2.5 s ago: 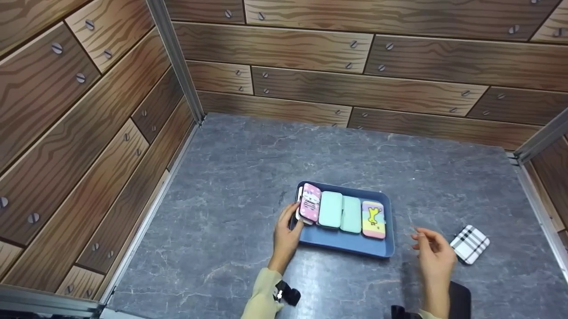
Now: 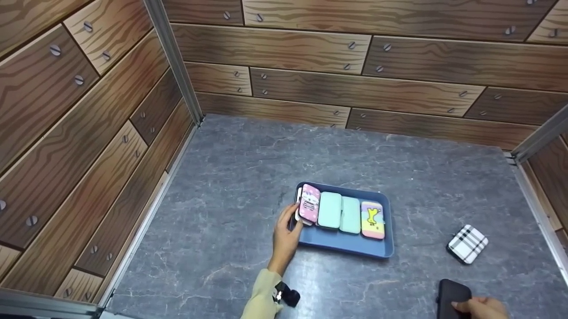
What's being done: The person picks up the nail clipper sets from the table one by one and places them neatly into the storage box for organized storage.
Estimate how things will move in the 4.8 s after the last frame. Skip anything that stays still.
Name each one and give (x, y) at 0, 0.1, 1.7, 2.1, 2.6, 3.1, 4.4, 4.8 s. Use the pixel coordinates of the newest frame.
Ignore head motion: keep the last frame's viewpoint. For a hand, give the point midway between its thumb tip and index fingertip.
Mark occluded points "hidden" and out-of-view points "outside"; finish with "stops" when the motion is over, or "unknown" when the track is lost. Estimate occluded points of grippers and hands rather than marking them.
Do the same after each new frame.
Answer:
black nail clipper case: hidden hidden (451, 293) (440, 278) (428, 269) (424, 264) stops

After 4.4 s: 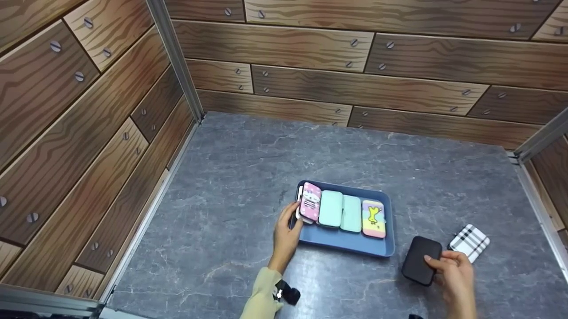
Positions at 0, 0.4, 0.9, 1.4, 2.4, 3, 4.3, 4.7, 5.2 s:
black nail clipper case: (422, 261) (421, 261) (421, 262) (421, 262) (407, 255) (413, 248) (374, 217) (364, 216) (354, 214)
right hand: (437, 257) (437, 258) (436, 258) (436, 259) (421, 252) (428, 245) (389, 215) (379, 213) (369, 211)

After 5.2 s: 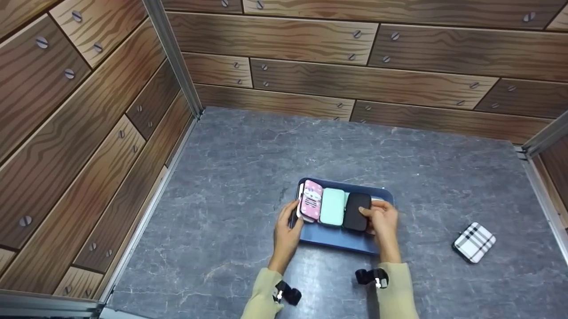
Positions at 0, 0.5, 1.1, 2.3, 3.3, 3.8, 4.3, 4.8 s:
right hand: (371, 209) (368, 208) (369, 208) (432, 218) (480, 249) (493, 250) (482, 246) (481, 245)

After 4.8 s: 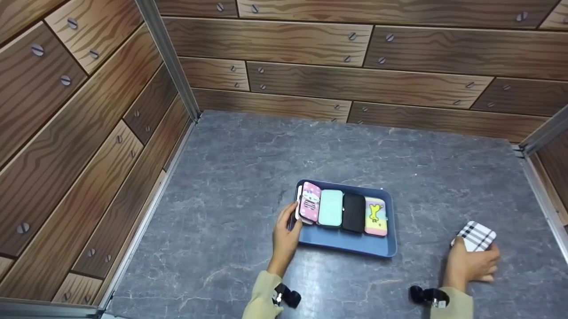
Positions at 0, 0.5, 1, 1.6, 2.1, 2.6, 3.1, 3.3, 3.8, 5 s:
white plaid nail clipper case: (475, 240) (473, 240) (479, 245) (465, 244) (449, 235) (427, 229) (404, 223) (398, 222) (387, 216) (377, 217)
right hand: (480, 244) (480, 245) (481, 249) (470, 248) (456, 240) (434, 233) (412, 226) (407, 224) (395, 221) (384, 219)

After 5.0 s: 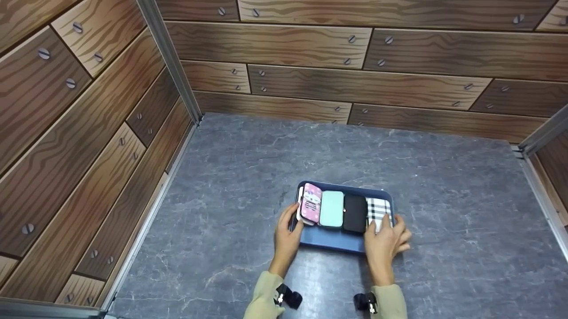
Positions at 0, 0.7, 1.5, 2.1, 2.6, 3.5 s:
blue storage tray: (347, 221) (347, 221) (345, 220) (345, 217) (347, 204) hidden
left hand: (308, 214) (308, 214) (307, 214) (302, 213) (306, 201) unknown
right hand: (385, 220) (394, 223) (400, 228) (400, 226) (400, 212) unknown

